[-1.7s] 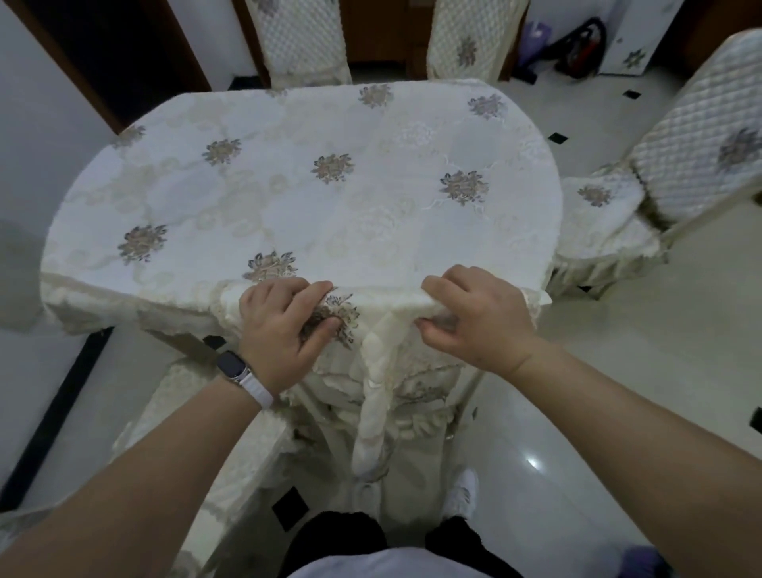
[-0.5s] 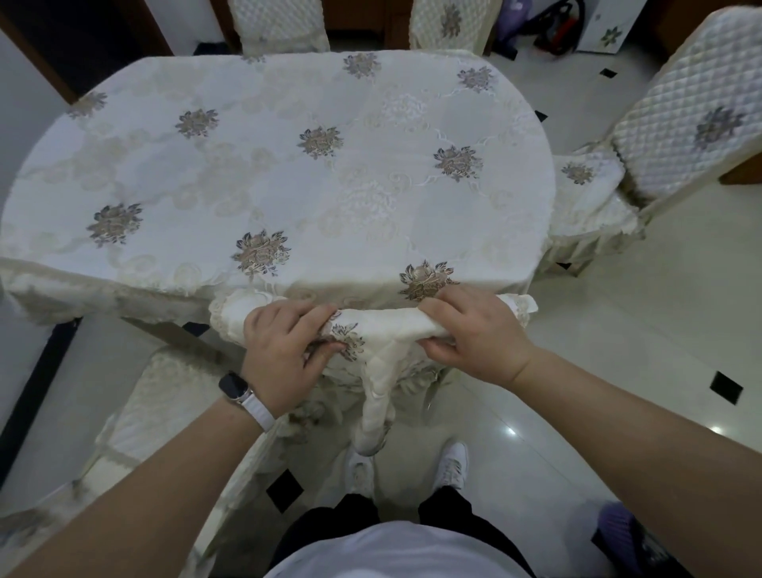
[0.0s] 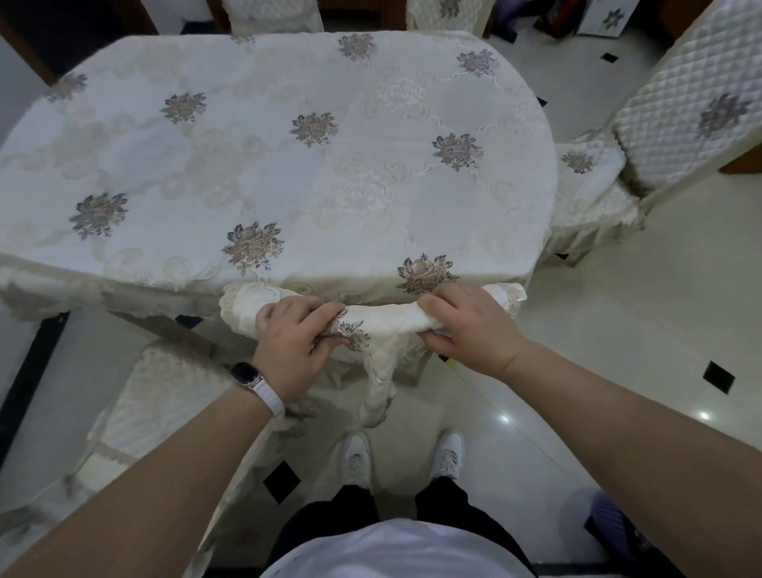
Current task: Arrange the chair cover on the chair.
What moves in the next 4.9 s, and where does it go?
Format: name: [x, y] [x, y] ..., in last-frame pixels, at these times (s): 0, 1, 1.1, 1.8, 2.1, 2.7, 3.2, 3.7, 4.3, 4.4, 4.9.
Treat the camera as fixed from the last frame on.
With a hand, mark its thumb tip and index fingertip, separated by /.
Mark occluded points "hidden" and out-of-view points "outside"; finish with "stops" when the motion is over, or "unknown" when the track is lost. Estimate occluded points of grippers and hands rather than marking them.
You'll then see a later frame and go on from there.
dining chair with cream quilted floral cover: [376, 336] [378, 334] [252, 328] stops
dining chair with cream quilted floral cover: [137, 441] [137, 441] [137, 441] [137, 441] [137, 441] [137, 441] outside outside outside outside outside
left hand: [344, 333]/[340, 305] [337, 340]/[329, 311] [332, 349]/[323, 320] [112, 508]/[91, 480] outside outside outside outside outside outside outside
right hand: [423, 327]/[425, 304] [408, 334]/[395, 305] [395, 328]/[381, 298] [200, 425]/[180, 388] [66, 487]/[44, 450] outside outside outside outside outside outside

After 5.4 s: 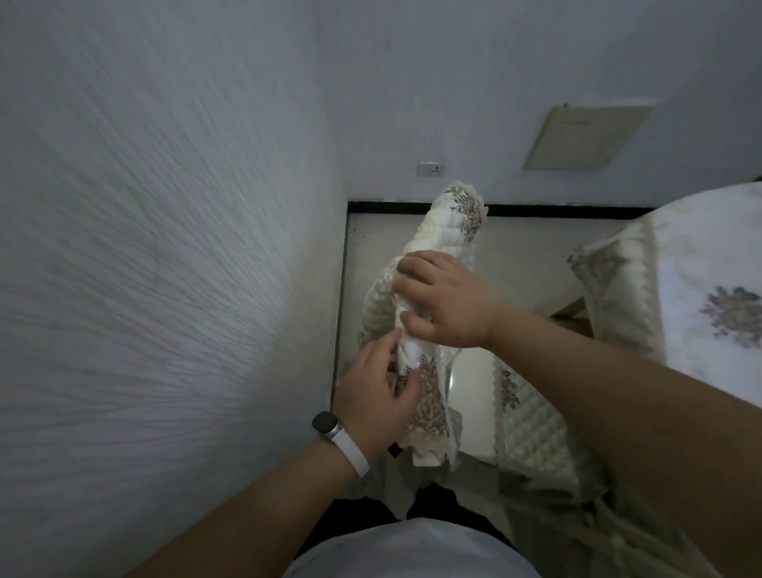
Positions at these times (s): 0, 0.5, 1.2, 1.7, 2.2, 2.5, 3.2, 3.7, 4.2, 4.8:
dining chair with cream quilted floral cover: [446, 352] [440, 329] [457, 326] [496, 345] [544, 373] [570, 364] [576, 363] [584, 353] [603, 346] [589, 349]
left hand: [419, 366]/[402, 327] [391, 294]/[403, 263] [416, 305]/[439, 273] [506, 354]/[516, 316] [577, 371]/[581, 339] [613, 360]/[627, 333] [607, 314]/[626, 302] [613, 298]/[623, 295] [632, 292]/[642, 291] [673, 366]/[703, 375]
right hand: [403, 314]/[400, 289] [397, 338]/[412, 305] [406, 347]/[434, 306] [506, 403]/[522, 372] [584, 425]/[599, 393] [624, 408]/[641, 385] [620, 396]/[648, 390] [618, 362]/[647, 378] [642, 353]/[669, 372] [663, 411]/[700, 431]

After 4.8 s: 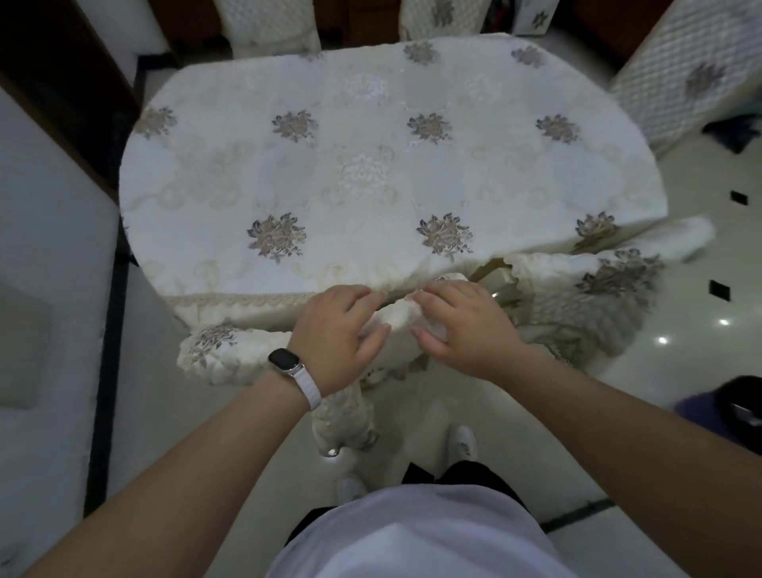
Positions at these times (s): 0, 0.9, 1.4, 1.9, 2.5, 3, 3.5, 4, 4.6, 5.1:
dining chair with cream quilted floral cover: [601, 292] [601, 292] [601, 292] [674, 263] [660, 268] [642, 268] [614, 278] [591, 276] [585, 279] [577, 279]
dining chair with cream quilted floral cover: [333, 352] [333, 352] [333, 352] [333, 352] [333, 352] [333, 352] [333, 352] [333, 352] [333, 352] [318, 350]
left hand: [382, 323]/[379, 298] [606, 285]/[593, 260] [615, 288]/[605, 258] [628, 277]/[608, 254] [638, 268]/[595, 257] [638, 266]/[602, 255] [621, 272]/[582, 263] [602, 269]/[575, 253] [553, 277]/[527, 264] [448, 314]/[430, 299]
right hand: [417, 327]/[420, 300] [642, 280]/[636, 257] [660, 273]/[646, 251] [657, 267]/[646, 248] [671, 259]/[651, 245] [658, 264]/[647, 247] [645, 267]/[636, 252] [635, 258]/[623, 245] [594, 275]/[583, 258] [529, 285]/[531, 267]

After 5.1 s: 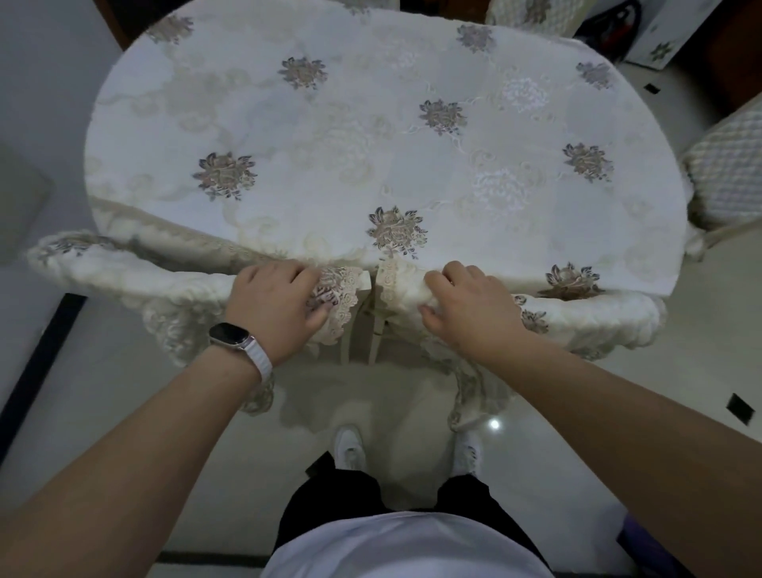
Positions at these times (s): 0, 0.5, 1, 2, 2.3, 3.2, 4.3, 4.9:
dining chair with cream quilted floral cover: [196, 298] [199, 297] [175, 313] stops
left hand: [323, 308]/[310, 285] [319, 299]/[311, 282] [302, 313]/[297, 291] outside/[3, 255] outside outside outside outside
right hand: [430, 310]/[443, 292] [442, 314]/[450, 301] [445, 324]/[452, 309] [75, 287]/[107, 253] outside outside outside outside

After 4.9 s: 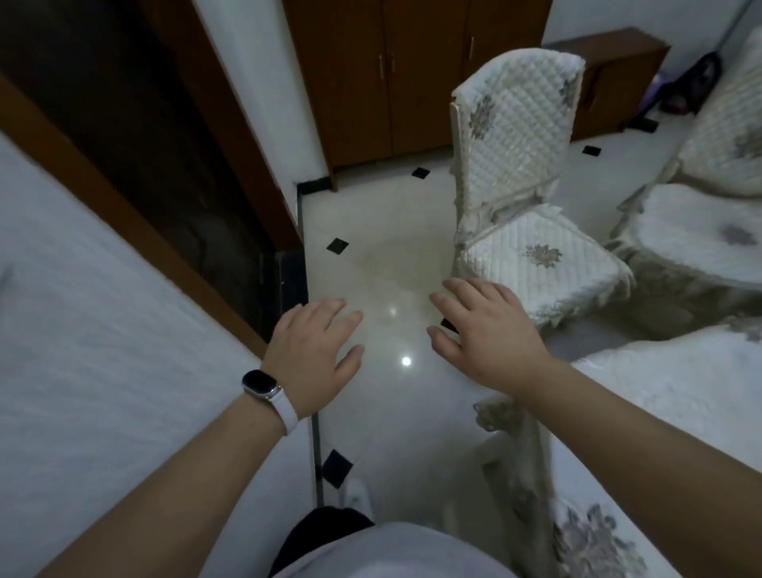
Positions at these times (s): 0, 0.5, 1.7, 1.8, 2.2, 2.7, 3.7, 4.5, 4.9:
left hand: [357, 348]/[353, 320] [352, 207]/[355, 197] [381, 53]/[384, 50] [386, 49]/[390, 47] [410, 24]/[418, 21] [456, 15]/[467, 13] [526, 46]/[539, 52] [521, 50]/[536, 63] [526, 57]/[538, 69]
right hand: [436, 327]/[442, 301] [407, 197]/[418, 187] [421, 55]/[428, 55] [426, 55]/[434, 55] [437, 29]/[450, 31] [469, 21]/[482, 23] [513, 53]/[520, 64] [493, 61]/[495, 75] [495, 65]/[493, 78]

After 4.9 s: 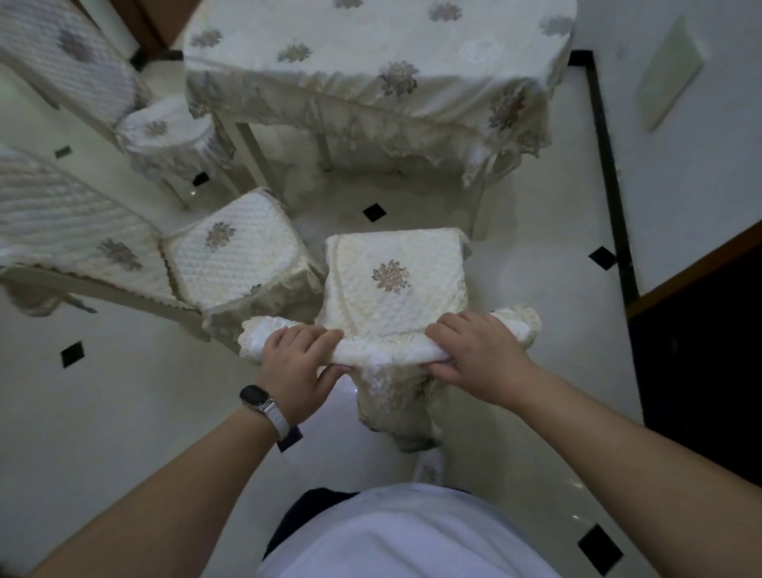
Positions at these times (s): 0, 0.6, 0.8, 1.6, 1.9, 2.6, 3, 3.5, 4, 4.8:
dining chair with cream quilted floral cover: [388, 334] [392, 294] [395, 276] [390, 213] [384, 206] [399, 169] [408, 163] [419, 145] [427, 142] [431, 134]
left hand: [348, 358]/[336, 337] [349, 291]/[335, 274] [354, 260]/[341, 247] [331, 156]/[325, 151] [320, 132]/[321, 141] [365, 92]/[360, 89] [385, 81]/[380, 81] [390, 54]/[385, 59] [401, 53]/[397, 57] [414, 48]/[411, 50]
right hand: [426, 360]/[438, 340] [432, 285]/[440, 271] [429, 253]/[438, 239] [389, 158]/[405, 152] [380, 152]/[396, 147] [421, 91]/[432, 89] [435, 80]/[447, 80] [432, 62]/[445, 63] [445, 66]/[456, 62] [456, 49]/[466, 55]

